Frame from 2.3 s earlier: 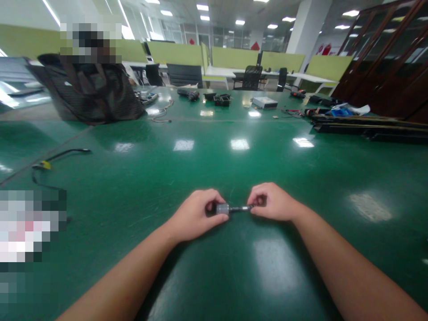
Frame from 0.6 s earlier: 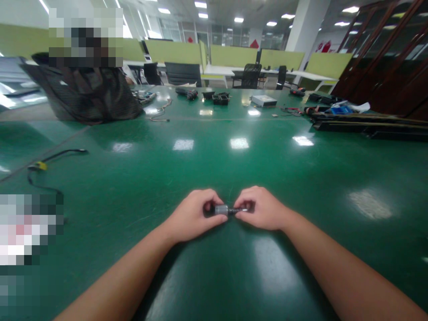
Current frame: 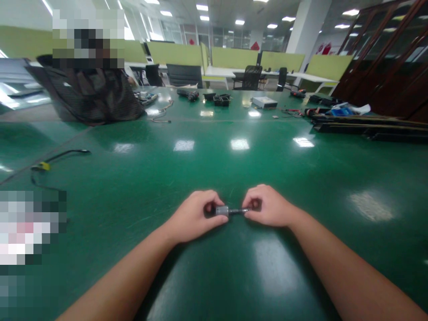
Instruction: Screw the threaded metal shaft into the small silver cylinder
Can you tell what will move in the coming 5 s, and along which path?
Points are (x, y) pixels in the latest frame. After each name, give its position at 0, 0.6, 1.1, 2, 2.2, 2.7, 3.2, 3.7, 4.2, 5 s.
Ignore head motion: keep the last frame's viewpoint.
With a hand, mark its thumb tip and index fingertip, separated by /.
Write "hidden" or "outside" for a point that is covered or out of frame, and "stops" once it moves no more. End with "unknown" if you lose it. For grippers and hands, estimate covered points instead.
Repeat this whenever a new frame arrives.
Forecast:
right hand: (247, 214)/(245, 213) (253, 212)/(251, 211) (237, 219)/(233, 213) (237, 219)/(233, 215) (239, 218)/(235, 215) (244, 217)/(241, 214) (254, 211)/(250, 212) (238, 216)/(235, 212) (233, 218)/(231, 214) (239, 218)/(236, 215)

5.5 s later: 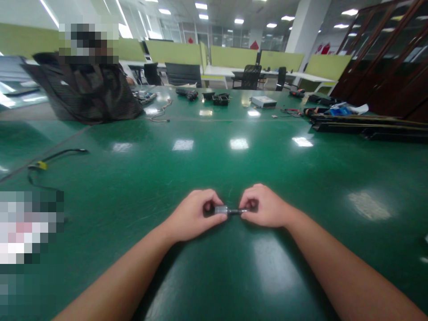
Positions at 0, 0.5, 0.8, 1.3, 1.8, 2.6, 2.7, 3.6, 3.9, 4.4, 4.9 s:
right hand: (244, 216)/(243, 213) (250, 213)/(249, 212) (250, 213)/(249, 212) (235, 216)/(231, 211) (231, 217)/(229, 213) (238, 215)/(235, 212) (240, 215)/(237, 213) (246, 212)/(245, 210) (234, 219)/(229, 210) (230, 218)/(229, 213) (233, 217)/(231, 214)

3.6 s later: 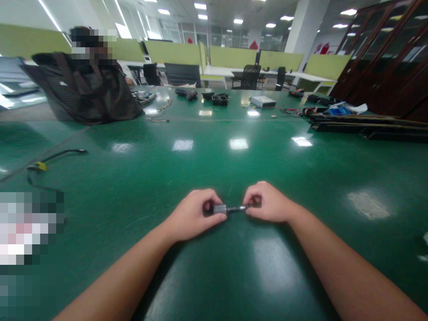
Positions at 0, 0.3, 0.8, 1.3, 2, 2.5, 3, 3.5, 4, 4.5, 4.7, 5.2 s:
right hand: (247, 212)/(246, 210) (234, 218)/(229, 209) (231, 218)/(229, 212) (233, 216)/(232, 213) (236, 217)/(236, 214) (243, 215)/(245, 213) (251, 212)/(251, 211) (235, 215)/(230, 210) (233, 216)/(230, 213) (231, 216)/(229, 213) (233, 217)/(230, 214) (235, 216)/(232, 214)

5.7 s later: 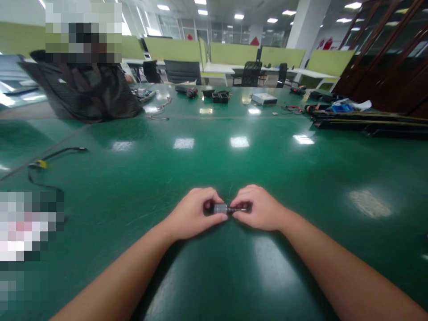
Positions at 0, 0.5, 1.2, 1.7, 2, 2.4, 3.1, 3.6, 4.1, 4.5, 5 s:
right hand: (235, 215)/(232, 212) (234, 215)/(233, 212) (250, 210)/(249, 210) (235, 216)/(228, 209) (235, 214)/(231, 210) (232, 215)/(228, 211) (236, 216)/(233, 212) (242, 213)/(240, 211) (248, 209)/(248, 209) (233, 214)/(232, 211) (234, 213)/(230, 209)

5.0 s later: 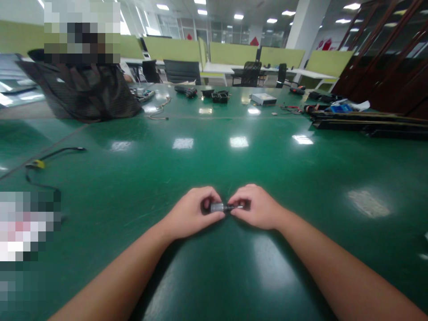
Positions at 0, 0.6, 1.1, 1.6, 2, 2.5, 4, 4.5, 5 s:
right hand: (233, 213)/(229, 209) (232, 214)/(228, 208) (233, 214)/(228, 209) (233, 213)/(228, 208) (232, 213)/(228, 208) (231, 213)/(227, 209) (252, 208)/(251, 208) (233, 212)/(228, 207) (231, 213)/(228, 208)

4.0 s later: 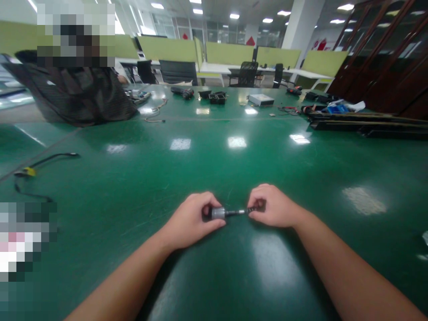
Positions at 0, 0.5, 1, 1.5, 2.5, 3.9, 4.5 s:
right hand: (253, 214)/(253, 214) (234, 219)/(229, 214) (232, 219)/(229, 215) (232, 219)/(231, 216) (238, 219)/(239, 216) (232, 219)/(229, 214) (232, 219)/(231, 215)

